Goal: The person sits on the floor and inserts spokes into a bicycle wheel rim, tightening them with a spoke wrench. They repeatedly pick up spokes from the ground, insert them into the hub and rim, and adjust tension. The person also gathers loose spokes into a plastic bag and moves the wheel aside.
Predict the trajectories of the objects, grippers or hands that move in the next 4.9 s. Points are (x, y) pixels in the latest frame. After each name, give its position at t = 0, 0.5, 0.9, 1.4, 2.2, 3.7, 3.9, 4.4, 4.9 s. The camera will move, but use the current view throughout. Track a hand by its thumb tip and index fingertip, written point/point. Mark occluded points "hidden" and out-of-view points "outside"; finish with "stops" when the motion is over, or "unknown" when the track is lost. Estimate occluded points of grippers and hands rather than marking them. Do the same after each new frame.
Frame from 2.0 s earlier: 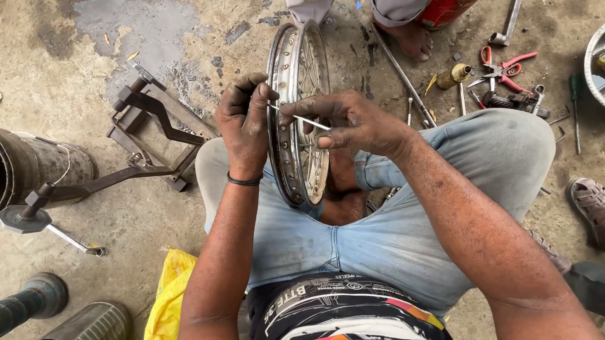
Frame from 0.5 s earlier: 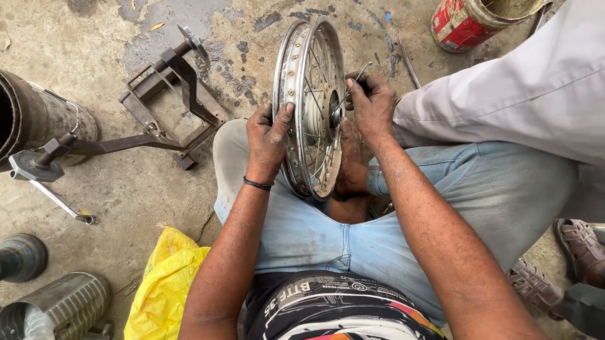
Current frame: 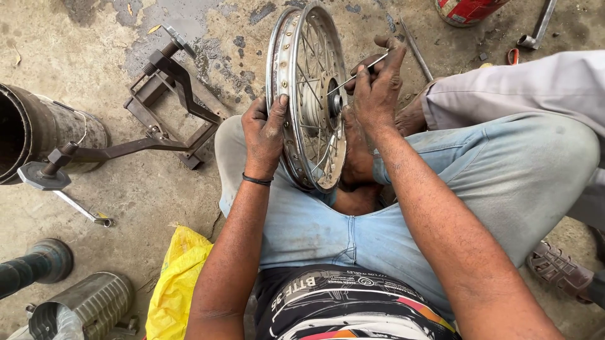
spoked metal wheel: (307, 99) (307, 101) (308, 100) (308, 102) (313, 88) (363, 99) (361, 97) (359, 94) (360, 104)
silver spoke: (357, 75) (349, 93) (314, 101) (310, 103) hidden hidden hidden hidden hidden
left hand: (283, 99)/(285, 106) (260, 100)/(277, 112) (276, 111)/(277, 112) (266, 120)/(267, 120) (256, 126)/(275, 128) (377, 95)/(382, 118) (370, 90)/(377, 118) (369, 94)/(375, 120) (357, 87)/(373, 107)
right hand: (362, 68)/(381, 39) (362, 82)/(371, 74) (330, 108)/(335, 84) (339, 101)/(343, 92) (279, 154)/(279, 144) (402, 117)/(404, 105) (394, 121)/(397, 110) (381, 121)/(383, 110) (373, 122)/(380, 104)

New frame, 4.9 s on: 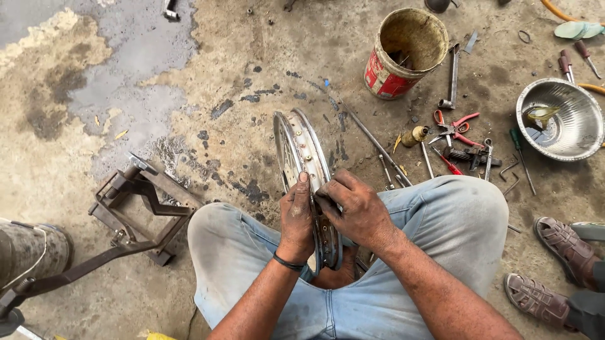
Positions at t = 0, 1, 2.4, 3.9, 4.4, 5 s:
spoked metal wheel: (308, 189) (328, 186) (323, 184) (247, 169) (240, 171) (246, 172)
left hand: (302, 177)/(321, 188) (336, 182)/(346, 179) (332, 190)/(344, 190) (164, 208)/(180, 215) (152, 205)/(174, 213) (158, 211)/(178, 213)
right hand: (322, 203)/(324, 188) (351, 199)/(351, 183) (350, 194)/(346, 174) (377, 236)/(380, 232) (404, 259)/(408, 258) (396, 244)/(415, 239)

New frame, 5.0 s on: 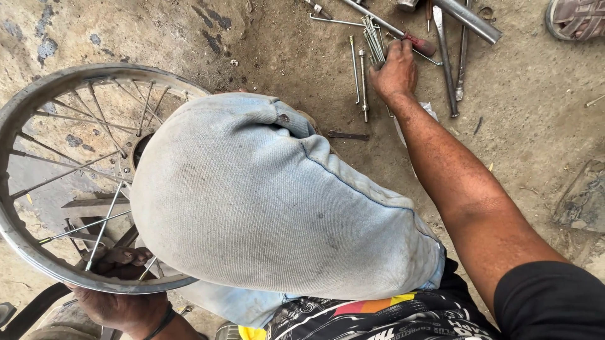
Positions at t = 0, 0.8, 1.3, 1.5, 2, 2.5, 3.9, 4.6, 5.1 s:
spoked metal wheel: (113, 175) (115, 177) (114, 177) (112, 177) (107, 178) (110, 170) (84, 231) stops
silver spoke: hidden hidden hidden (398, 77) (392, 77) (388, 52) (190, 212) (213, 156) (191, 170)
bunch of loose spokes: (374, 43) (352, 77) (352, 77) (352, 77) (352, 77) (352, 77) hidden hidden hidden
small spoke nipple: hidden hidden hidden hidden hidden hidden (100, 210) (126, 182) (113, 295)
left hand: (79, 288)/(106, 262) (74, 284)/(106, 259) (74, 286)/(106, 259) (76, 281)/(103, 257) (68, 287)/(89, 253) (52, 274)/(80, 253) (102, 224)/(118, 197) (128, 195)/(138, 170) (106, 271)/(103, 273)
right hand: (370, 66)/(390, 41) (378, 80)/(382, 73) (390, 79)/(391, 74) (413, 69)/(415, 67) (391, 74)/(396, 72) (389, 46)/(394, 44) (209, 200)/(206, 183) (226, 168)/(230, 161) (199, 179)/(207, 167)

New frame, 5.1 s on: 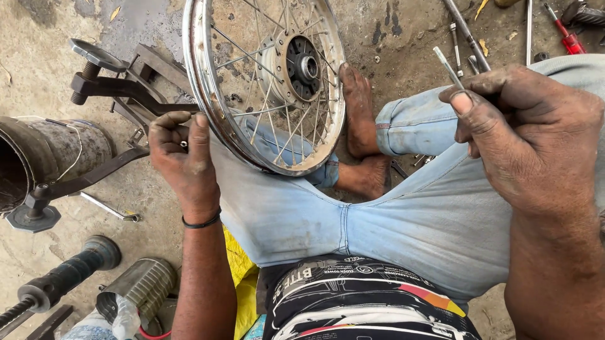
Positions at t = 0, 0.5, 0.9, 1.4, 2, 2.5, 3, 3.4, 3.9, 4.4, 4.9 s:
spoked metal wheel: (268, 74) (269, 71) (269, 72) (274, 52) (241, 1) (276, 1) (315, 1) (315, 33) (294, 72) (312, 72) (304, 76)
silver spoke: (458, 85) (570, 65) (577, 92) (582, 64) (559, 31) (588, 27) (568, 37) (540, 61) (534, 64) (525, 54) (438, 67)
left hand: (204, 119)/(189, 120) (244, 118)/(232, 126) (249, 124)/(231, 125) (229, 61)/(209, 80) outside unknown
right hand: (460, 94)/(458, 94) (570, 83)/(537, 86) (592, 109)/(555, 90) (593, 80)/(546, 88) (587, 42)/(561, 40) (596, 44)/(563, 61) (581, 53)/(561, 56) (566, 56)/(547, 57) (561, 54)/(541, 58) (545, 48)/(523, 52) (458, 86)/(456, 64)

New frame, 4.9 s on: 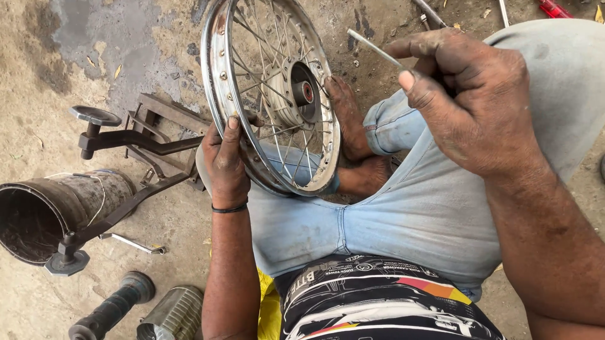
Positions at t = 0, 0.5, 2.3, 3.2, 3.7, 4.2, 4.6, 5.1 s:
spoked metal wheel: (272, 94) (265, 98) (257, 97) (223, 86) (264, 100) (274, 87) (269, 92) (270, 94)
silver spoke: (392, 61) (352, 70) (281, 89) stops
flat metal spoke wrench: hidden hidden hidden (398, 170) (362, 147) (294, 105) (283, 128) (292, 75)
left hand: (235, 120)/(246, 114) (221, 116)/(227, 109) (194, 126)/(205, 122) (157, 135)/(175, 129) (206, 113)/(224, 115) (243, 85)/(268, 94) (239, 95)/(264, 99) (246, 97)/(268, 91)
right hand: (407, 77)/(401, 57) (367, 82)/(354, 71) unknown

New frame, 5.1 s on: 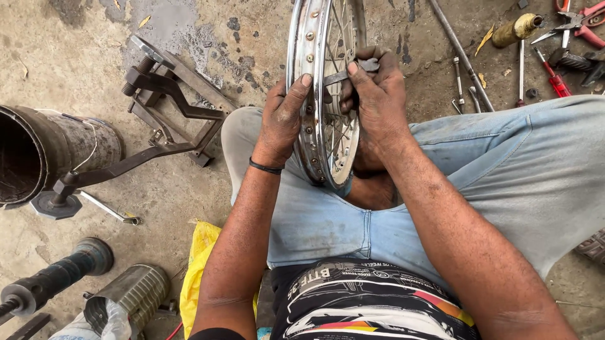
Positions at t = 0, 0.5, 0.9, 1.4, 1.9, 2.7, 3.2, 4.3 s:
spoked metal wheel: (326, 85) (330, 85) (338, 81) (351, 82) (350, 83) (358, 66) (361, 58) (362, 65)
flat metal spoke wrench: (350, 73) (339, 117) (372, 44) outside (373, 61) hidden hidden hidden
left hand: (306, 80)/(321, 82) (310, 79)/(325, 87) (311, 76)/(322, 82) (340, 85)/(348, 76) (351, 85)/(355, 68) (357, 52)/(364, 24) (353, 46)/(361, 9) (360, 47)/(366, 12)
right hand: (350, 64)/(357, 57) (353, 110)/(362, 106) (371, 30)/(373, 20) (401, 20)/outside (352, 77)/(358, 52) (365, 35)/(378, 26) (372, 20)/(382, 13) (375, 31)/(388, 25)

